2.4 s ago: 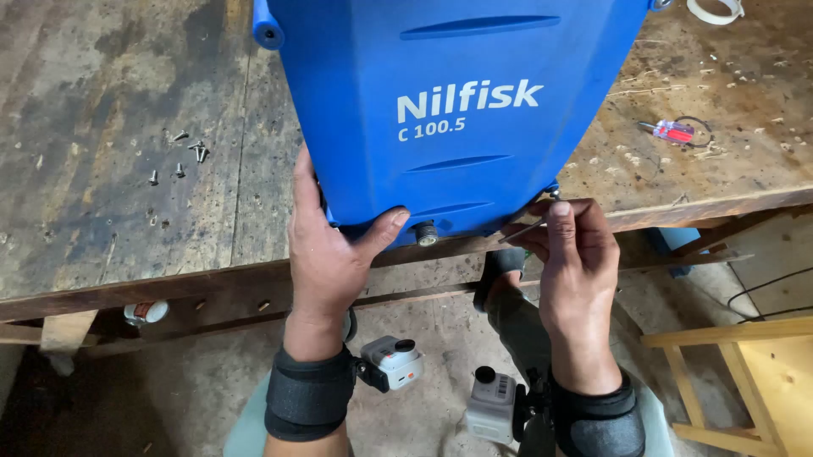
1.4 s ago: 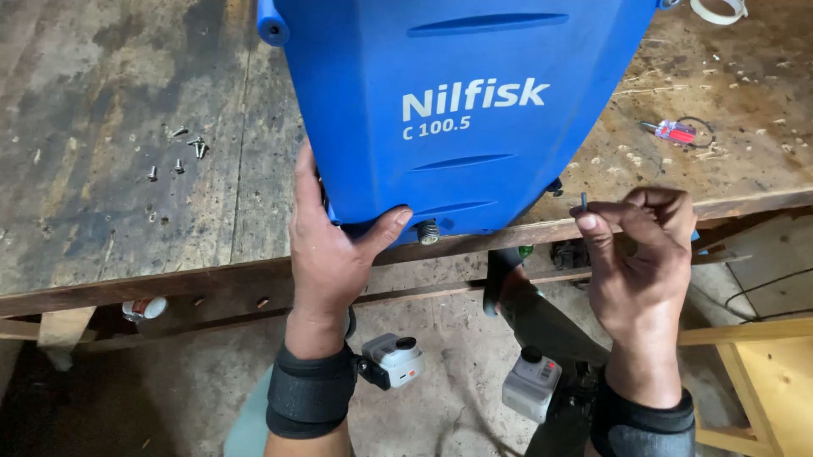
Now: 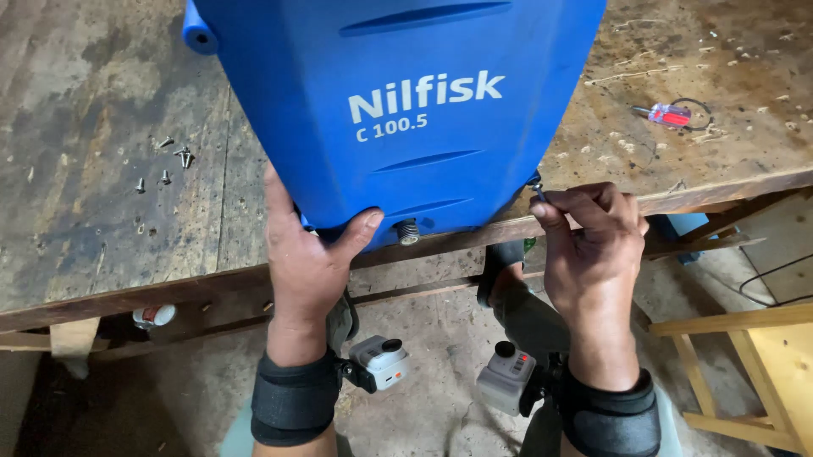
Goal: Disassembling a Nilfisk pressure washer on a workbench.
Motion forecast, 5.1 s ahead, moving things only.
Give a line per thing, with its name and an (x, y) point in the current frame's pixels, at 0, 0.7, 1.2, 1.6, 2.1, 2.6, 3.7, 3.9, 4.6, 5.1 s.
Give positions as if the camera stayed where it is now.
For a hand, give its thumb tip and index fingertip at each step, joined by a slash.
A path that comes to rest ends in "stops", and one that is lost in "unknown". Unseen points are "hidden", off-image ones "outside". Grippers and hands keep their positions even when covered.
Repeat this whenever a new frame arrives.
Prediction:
metal hex key: (542, 201) (548, 222) (536, 228) (528, 231) (546, 197) (551, 196) (571, 205) (583, 203) (522, 220) (548, 195)
right hand: (536, 207)/(546, 199) (563, 198)/(561, 200) (546, 202)/(543, 212) (540, 202)/(537, 216) (542, 201)/(540, 214) (558, 201)/(539, 216) (572, 211)/(577, 198) (588, 209)/(587, 214) (544, 199)/(530, 211) (545, 208)/(558, 196)

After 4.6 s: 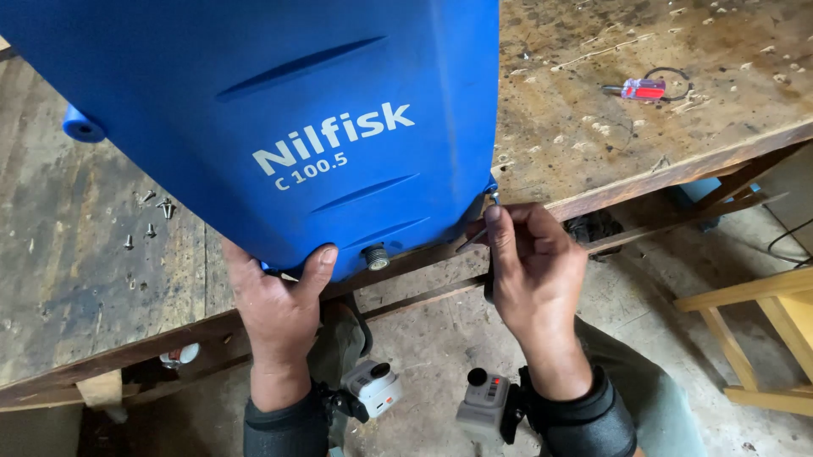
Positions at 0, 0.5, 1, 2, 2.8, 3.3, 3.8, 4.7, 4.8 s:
metal hex key: (478, 234) (499, 206) (491, 238) (476, 235) (505, 204) (517, 204) (482, 236) (506, 199) (506, 199)
right hand: (494, 211)/(487, 223) (497, 219)/(508, 206) (512, 214)/(504, 222) (518, 203)/(498, 223) (501, 217)/(508, 213) (513, 217)/(523, 208) (505, 210)/(496, 222) (510, 208)/(506, 219) (507, 208)/(507, 213)

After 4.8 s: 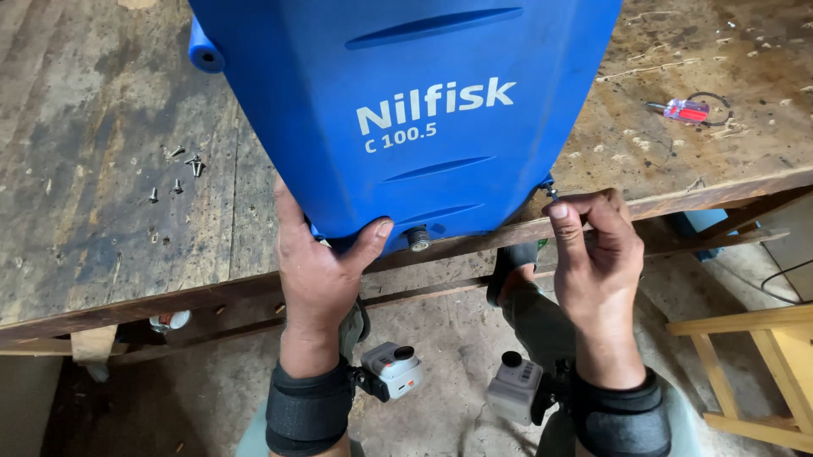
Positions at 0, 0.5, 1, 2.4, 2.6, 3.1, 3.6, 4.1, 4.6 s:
metal hex key: (555, 197) (557, 242) (528, 233) (566, 212) (551, 246) (526, 231) (532, 229) (583, 198) (525, 233)
left hand: (394, 218)/(317, 163) (397, 220)/(312, 155) (398, 219)/(311, 154) (395, 217)/(305, 149) (396, 220)/(306, 149) (396, 219)/(303, 145) (395, 216)/(298, 142) (390, 218)/(301, 151) (394, 219)/(304, 149)
right hand: (556, 206)/(554, 212) (571, 208)/(563, 208) (554, 201)/(539, 215) (570, 222)/(562, 210) (570, 216)/(564, 203) (560, 204)/(552, 217) (564, 206)/(553, 219) (591, 204)/(588, 208) (558, 204)/(545, 218)

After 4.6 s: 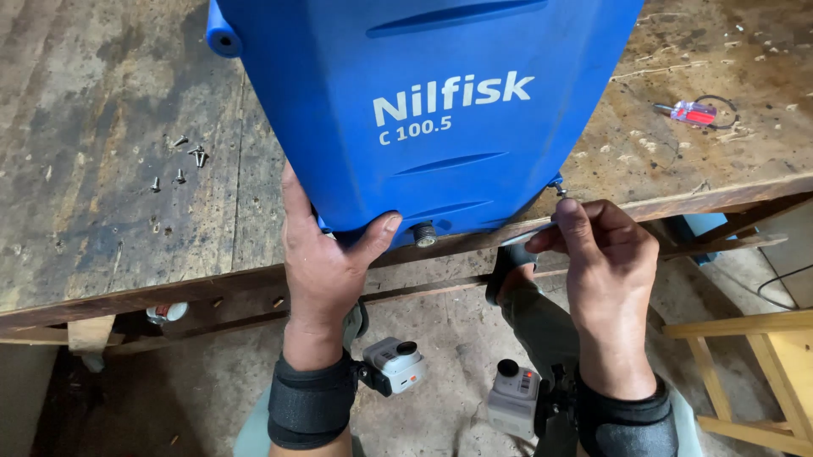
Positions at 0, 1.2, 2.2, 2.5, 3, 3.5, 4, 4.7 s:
metal hex key: (533, 232) (538, 235) (568, 210) (550, 239) (537, 233) (539, 220) (567, 207) (561, 199)
right hand: (568, 204)/(554, 217) (570, 209)/(561, 216) (557, 215)/(566, 210) (574, 209)/(567, 212) (569, 204)/(554, 222) (577, 202)/(556, 218) (569, 210)/(567, 213) (571, 201)/(562, 201)

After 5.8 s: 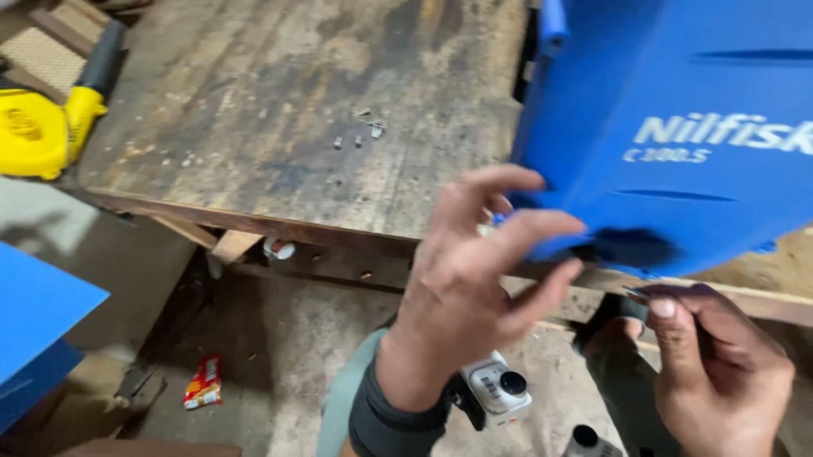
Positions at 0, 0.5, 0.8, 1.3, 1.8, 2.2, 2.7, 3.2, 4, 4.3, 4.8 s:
metal hex key: (642, 296) (602, 326) (589, 273) (577, 243) outside outside outside outside outside outside outside
silver screw: (630, 291) (576, 304) hidden hidden hidden (352, 151) stops
left hand: (570, 270)/(562, 233) (583, 315)/(576, 305) (487, 256)/(492, 251) (348, 139)/(345, 128) (496, 131)/(421, 54) (625, 66)/outside (584, 196)/(490, 95) (579, 208)/(492, 104) stops
right hand: (661, 302)/(651, 305) (612, 299)/(606, 292) (602, 272)/(586, 276) (589, 236)/(576, 234) outside outside outside outside outside outside outside

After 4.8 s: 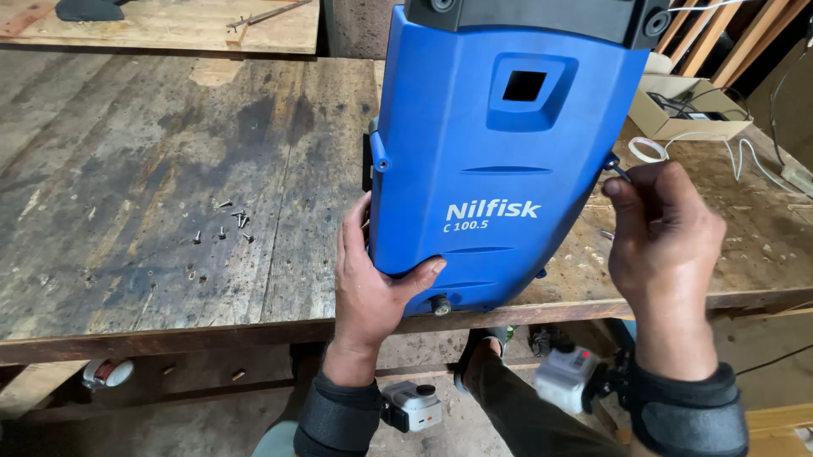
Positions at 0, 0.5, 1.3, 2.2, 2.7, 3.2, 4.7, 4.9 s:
metal hex key: (624, 175) (635, 178) (601, 211) (623, 187) (595, 214) (605, 218) (598, 215) (595, 214)
right hand: (619, 179)/(628, 196) (632, 188)/(641, 193) (615, 183)/(607, 197) (634, 184)/(635, 202) (622, 174)/(625, 187) (622, 174)/(625, 193) stops

